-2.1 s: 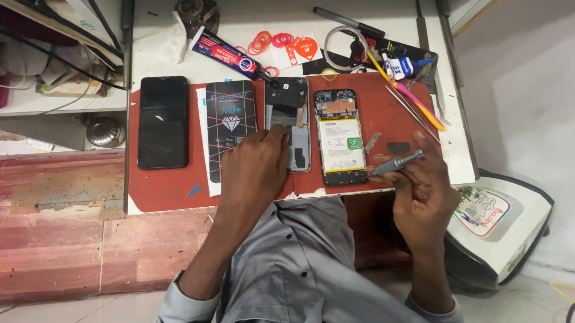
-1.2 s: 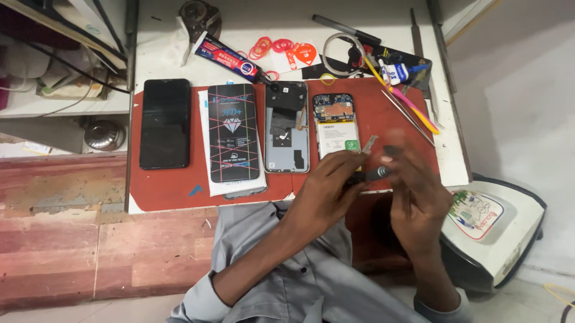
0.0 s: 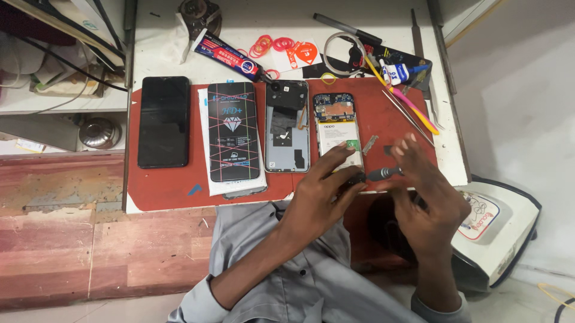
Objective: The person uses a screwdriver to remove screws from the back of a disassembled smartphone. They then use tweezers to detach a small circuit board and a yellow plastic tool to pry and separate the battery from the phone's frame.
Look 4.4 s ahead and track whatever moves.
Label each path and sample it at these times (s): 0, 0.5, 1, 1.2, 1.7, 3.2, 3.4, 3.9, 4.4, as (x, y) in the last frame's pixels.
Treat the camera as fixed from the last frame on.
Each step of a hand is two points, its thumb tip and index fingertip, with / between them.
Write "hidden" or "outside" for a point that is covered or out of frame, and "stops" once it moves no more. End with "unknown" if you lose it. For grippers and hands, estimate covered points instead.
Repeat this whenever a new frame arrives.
small grey precision screwdriver: (381, 173) (384, 170) (400, 165) (385, 167) (363, 172) (362, 179) (366, 175) (363, 182) (363, 179)
left hand: (361, 187)/(359, 169) (361, 187)/(358, 171) (318, 162)/(321, 150) (298, 149)/(294, 140) (344, 194)/(351, 170) (360, 194)/(363, 165) (361, 185)/(369, 162) (356, 194)/(372, 164) (363, 187)/(368, 170)
right hand: (388, 176)/(400, 152) (403, 179)/(404, 145) (397, 169)/(431, 135) (387, 172)/(411, 137) (365, 178)/(371, 160) (372, 180)/(370, 165) (382, 175)/(386, 145) (369, 178)/(370, 164) (385, 202)/(367, 165)

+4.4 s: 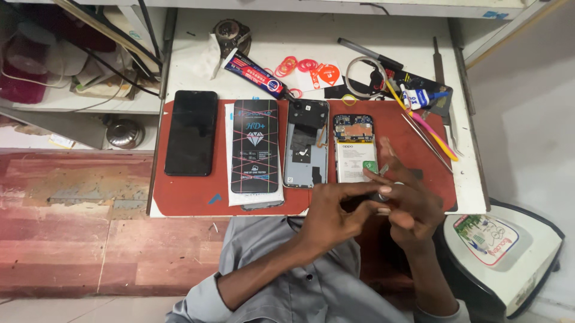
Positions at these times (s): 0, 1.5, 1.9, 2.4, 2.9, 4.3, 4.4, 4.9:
small grey precision screwdriver: (378, 196) (375, 193) (380, 195) (379, 196) (380, 197) (394, 190) (396, 190) (389, 193)
left hand: (377, 204)/(382, 188) (366, 209)/(367, 192) (359, 209)/(367, 198) (361, 210)/(365, 200) (362, 209)/(365, 199) (354, 208)/(362, 191) stops
right hand: (400, 221)/(383, 183) (394, 189)/(390, 170) (390, 193)/(398, 173) (406, 195)/(394, 174) (408, 189)/(398, 175) (398, 193)/(417, 164) (397, 192)/(417, 164) (395, 193)/(407, 168)

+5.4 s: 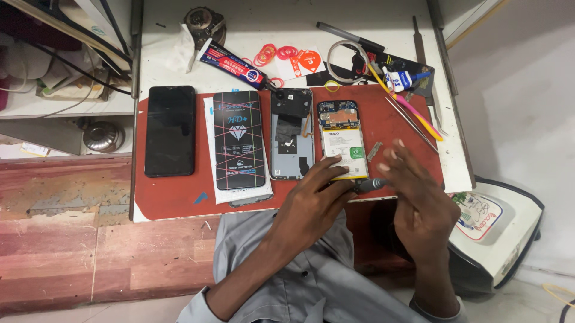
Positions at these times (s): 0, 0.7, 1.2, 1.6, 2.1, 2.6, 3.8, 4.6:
small grey precision screwdriver: (370, 185) (371, 181) (388, 173) (391, 172) (394, 172) (393, 173) (386, 169) (389, 168)
left hand: (348, 200)/(351, 185) (353, 197)/(351, 181) (352, 197)/(359, 181) (354, 195)/(353, 187) (344, 197)/(350, 179) (343, 198)/(352, 170) (291, 160)/(291, 148) (348, 199)/(348, 176)
right hand: (402, 178)/(383, 162) (379, 182)/(387, 157) (389, 178)/(411, 142) (392, 178)/(415, 141) (394, 177)/(418, 141) (394, 176)/(417, 141) (384, 172)/(404, 139) (388, 171)/(414, 137)

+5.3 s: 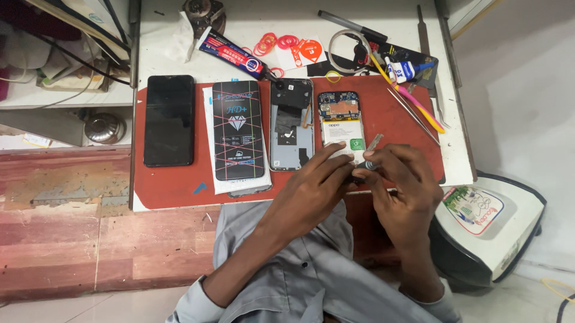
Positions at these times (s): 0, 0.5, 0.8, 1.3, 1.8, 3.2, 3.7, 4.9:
small grey precision screwdriver: (367, 166) (366, 169) (370, 163) (368, 168) (371, 166) (362, 163) (351, 166) (357, 170)
left hand: (351, 189)/(351, 168) (349, 192)/(349, 165) (350, 191)/(347, 165) (353, 190)/(350, 167) (354, 187)/(349, 169) (302, 162)/(301, 150) (340, 191)/(336, 166) (340, 192)/(335, 165)
right hand: (358, 168)/(371, 153) (380, 166)/(378, 141) (382, 159)/(382, 134) (377, 167)/(382, 143) (385, 164)/(389, 137) (349, 171)/(367, 145) (373, 167)/(353, 149) (376, 158)/(369, 143)

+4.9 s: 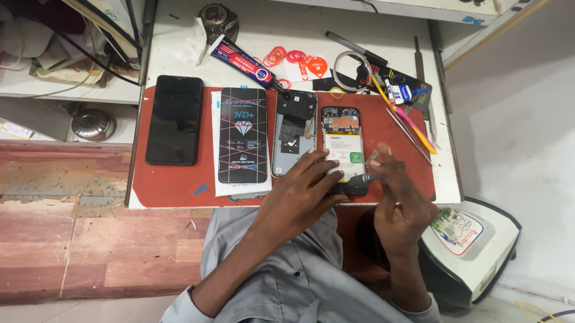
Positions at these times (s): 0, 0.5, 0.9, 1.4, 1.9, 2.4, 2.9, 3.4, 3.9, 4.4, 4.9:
small grey precision screwdriver: (362, 179) (363, 177) (363, 180) (363, 175) (365, 179) (364, 177) (393, 173) (375, 175) (369, 175) (371, 174) (365, 175)
left hand: (343, 200)/(340, 174) (345, 201)/(341, 179) (343, 195)/(340, 181) (342, 191)/(340, 181) (345, 192)/(344, 181) (343, 191)/(344, 180) (335, 185)/(338, 176) (305, 164)/(304, 156) (337, 202)/(344, 181) stops
right hand: (380, 170)/(377, 155) (373, 175)/(380, 156) (388, 170)/(380, 153) (373, 175)/(379, 154) (372, 180)/(380, 156) (387, 179)/(380, 160) (386, 177)/(428, 147) (371, 180)/(394, 145) (371, 179)/(383, 150) (372, 178)/(388, 148) (359, 181)/(371, 157)

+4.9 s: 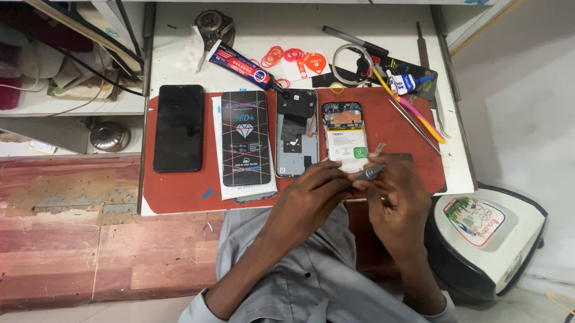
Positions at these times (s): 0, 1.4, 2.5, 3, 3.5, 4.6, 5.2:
small grey precision screwdriver: (369, 173) (359, 183) (360, 180) (364, 183) (365, 182) (367, 184) (362, 183)
left hand: (343, 199)/(348, 183) (346, 201)/(350, 184) (366, 189)/(358, 174) (359, 189)/(364, 174) (358, 211)/(359, 174) (370, 196)/(363, 179) (362, 195)/(359, 174)
right hand: (364, 179)/(374, 155) (384, 190)/(369, 182) (372, 193)/(370, 159) (371, 208)/(366, 166) (362, 200)/(366, 163) (377, 198)/(373, 170) (368, 207)/(367, 166)

